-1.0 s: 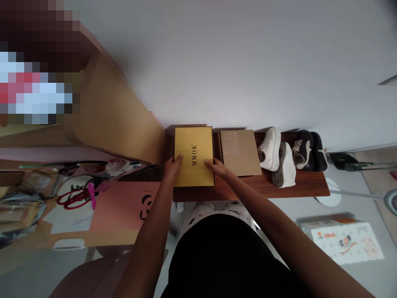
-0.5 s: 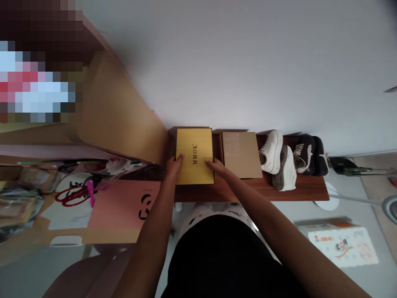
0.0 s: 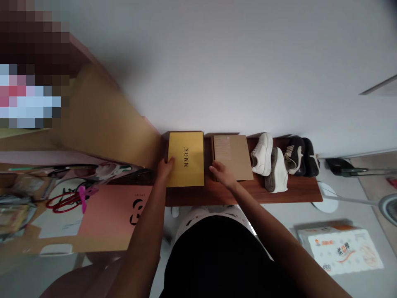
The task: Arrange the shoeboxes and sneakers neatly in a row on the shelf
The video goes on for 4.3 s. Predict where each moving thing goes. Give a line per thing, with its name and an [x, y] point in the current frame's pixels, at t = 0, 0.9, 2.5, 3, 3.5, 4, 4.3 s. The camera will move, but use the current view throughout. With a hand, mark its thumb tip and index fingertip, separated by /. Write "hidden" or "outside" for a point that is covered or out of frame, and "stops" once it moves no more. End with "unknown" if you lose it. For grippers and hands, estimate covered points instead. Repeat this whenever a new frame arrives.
brown balabala shoebox: [232, 157] [229, 156] [232, 156] [236, 156] [231, 155] [226, 155] [223, 156]
left hand: [174, 158]/[169, 158] [212, 159]/[215, 162] [219, 159]/[213, 156] [218, 159]/[219, 162] [212, 157]/[210, 157] [209, 158]/[208, 157] [207, 160]/[205, 157]

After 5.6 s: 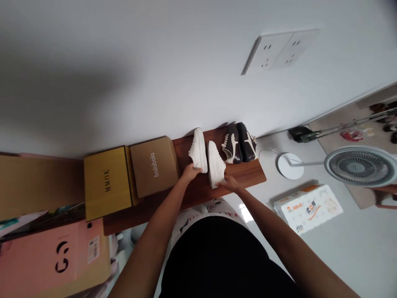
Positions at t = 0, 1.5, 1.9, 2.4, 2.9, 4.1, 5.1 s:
white sneaker: [198, 151] [188, 154] [188, 153] [189, 157] stops
white sneaker: [216, 164] [204, 151] stops
black sneaker with cream stripe: [232, 144] [232, 144] [232, 144] [230, 144] [229, 142] hidden [224, 146]
black sneaker with cream stripe: [247, 142] [247, 142] [247, 142] [246, 142] [246, 140] [239, 141] [239, 144]
left hand: [201, 171]/[199, 169] [200, 169]/[202, 170] [203, 170]/[201, 166] [232, 166]/[227, 160] [235, 162]/[233, 161] unknown
right hand: [216, 185]/[218, 182] [204, 170]/[204, 171] [207, 170]/[206, 168] [248, 154]/[252, 151] [243, 154]/[249, 155] [240, 155]/[238, 155] [222, 177]/[222, 173]

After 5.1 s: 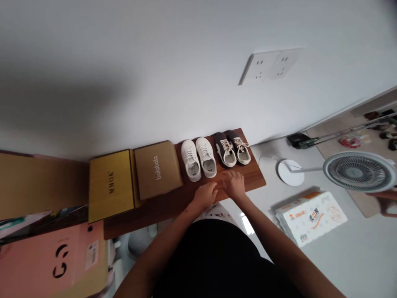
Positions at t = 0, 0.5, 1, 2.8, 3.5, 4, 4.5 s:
yellow MMOK shoebox: [112, 184] [112, 182] [103, 189] [116, 181] stops
white sneaker: [206, 156] [206, 156] [206, 156] [214, 160] [215, 164] stops
black sneaker with cream stripe: [225, 150] [225, 150] [225, 150] [225, 150] [225, 150] [234, 146] [233, 148]
black sneaker with cream stripe: [239, 147] [239, 147] [239, 147] [239, 147] [239, 147] [249, 140] [246, 143]
left hand: [215, 191]/[217, 189] [108, 212]/[114, 210] [112, 221]/[110, 219] [188, 156]/[189, 162] [200, 161]/[192, 157] [232, 156]/[235, 156] [231, 167]/[231, 166]
right hand: [223, 179]/[224, 176] [172, 185]/[168, 190] [151, 205]/[157, 198] [217, 169]/[215, 170] [236, 168]/[234, 165] [258, 146]/[253, 154] [253, 152]/[254, 155]

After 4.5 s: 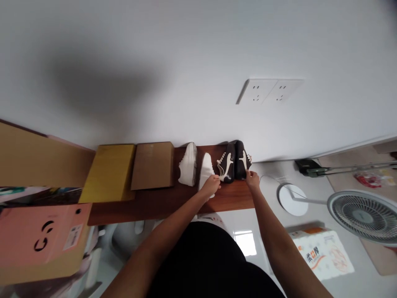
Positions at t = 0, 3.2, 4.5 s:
yellow MMOK shoebox: [109, 173] [90, 176] [112, 178]
left hand: [221, 182]/[221, 180] [74, 189]/[87, 183] [103, 187]/[115, 188]
right hand: [248, 170]/[248, 173] [93, 190]/[116, 179] [110, 195]/[116, 183]

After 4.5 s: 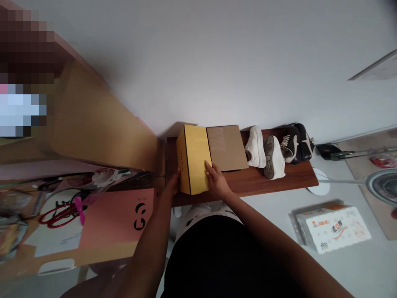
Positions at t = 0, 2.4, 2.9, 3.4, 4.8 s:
yellow MMOK shoebox: [195, 159] [185, 155] stops
left hand: [180, 169]/[186, 170] [216, 157]/[208, 155] [224, 158]/[214, 153] [238, 163]/[232, 155] [215, 156]/[216, 157]
right hand: [207, 173]/[204, 163] [241, 155]/[239, 149] [243, 158]/[236, 160] [241, 153]/[235, 151] [257, 153]/[246, 152]

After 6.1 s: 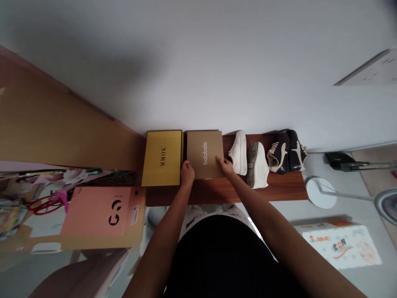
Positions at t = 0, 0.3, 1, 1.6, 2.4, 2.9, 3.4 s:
white sneaker: [257, 165] [257, 165] [257, 165] [261, 160] [253, 152] [249, 151] [253, 150]
left hand: [187, 162]/[191, 162] [192, 161]/[186, 156] [236, 171]/[232, 165] [244, 170]/[242, 166] [240, 169]/[239, 167] [238, 168]/[238, 168] [269, 170]/[268, 162]
right hand: [218, 157]/[217, 160] [218, 159]/[218, 155] [254, 187]/[260, 183] [257, 183]/[263, 180] [251, 174]/[250, 170] [248, 172]/[246, 171] [281, 164]/[279, 162]

